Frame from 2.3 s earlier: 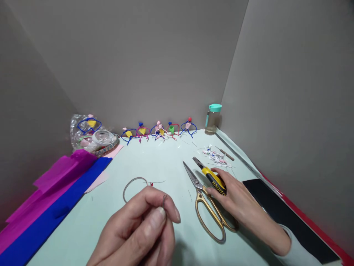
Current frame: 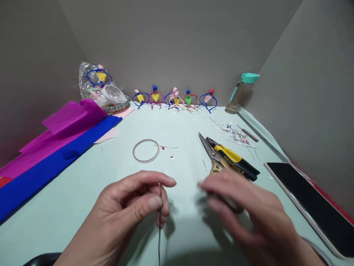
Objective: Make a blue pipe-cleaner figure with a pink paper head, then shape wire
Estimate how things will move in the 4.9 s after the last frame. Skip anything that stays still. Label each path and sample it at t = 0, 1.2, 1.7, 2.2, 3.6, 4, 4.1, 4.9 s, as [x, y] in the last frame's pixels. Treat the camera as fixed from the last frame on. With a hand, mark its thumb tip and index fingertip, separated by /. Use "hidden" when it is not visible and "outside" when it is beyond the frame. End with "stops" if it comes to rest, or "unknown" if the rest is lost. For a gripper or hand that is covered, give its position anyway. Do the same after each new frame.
thin metal wire piece: [160, 222] hidden hidden hidden hidden hidden [158, 190] [157, 189]
wooden-handled awl: [248, 134] [248, 134] [253, 127] [259, 120] [196, 208] [193, 209] [187, 208] [182, 207]

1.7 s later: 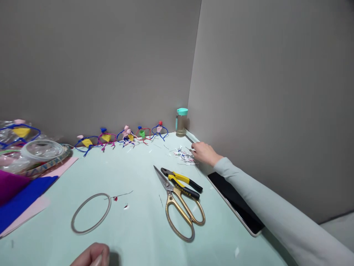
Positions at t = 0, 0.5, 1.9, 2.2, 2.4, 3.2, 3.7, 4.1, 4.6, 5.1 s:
wooden-handled awl: [195, 150] [195, 145] outside outside outside outside outside outside outside [140, 257]
right hand: [188, 154]/[189, 150] [190, 150]/[193, 147] outside outside outside outside outside outside outside outside

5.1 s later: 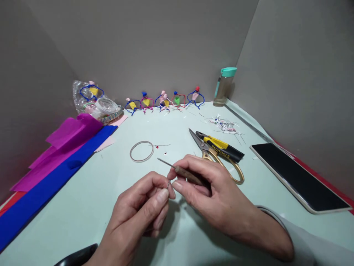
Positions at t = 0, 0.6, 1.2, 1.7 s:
wooden-handled awl: [185, 174] [187, 177] [210, 167] [199, 182]
left hand: [168, 188]/[172, 202] [175, 187]/[179, 198] [165, 185]/[173, 206] [167, 190]/[173, 218]
right hand: [176, 183]/[171, 184] [179, 184]/[185, 195] [200, 173]/[187, 173] [198, 187]/[185, 188]

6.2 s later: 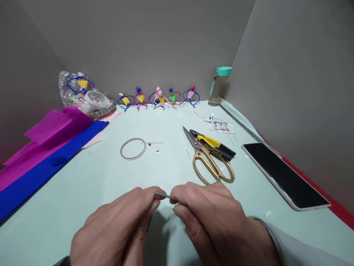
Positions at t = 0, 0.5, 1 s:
thin metal wire piece: hidden [75, 241] [89, 243]
wooden-handled awl: [174, 199] [195, 190] [190, 190]
right hand: [183, 202]/[173, 211] [170, 197]/[171, 197] [169, 198]/[177, 204]

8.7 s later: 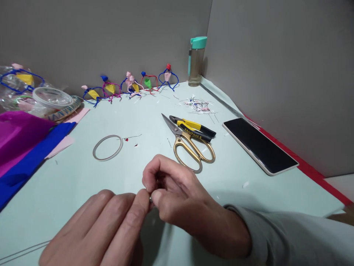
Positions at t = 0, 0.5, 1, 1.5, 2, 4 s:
thin metal wire piece: hidden hidden [34, 243] [30, 241] [54, 179] hidden
wooden-handled awl: [152, 199] [150, 193] [145, 186] [139, 183] [153, 185] hidden
right hand: [147, 205]/[153, 192] [151, 203]/[154, 191] [142, 182]/[147, 181] [129, 192]/[135, 188] [139, 169]/[134, 185] [201, 101]/[203, 98]

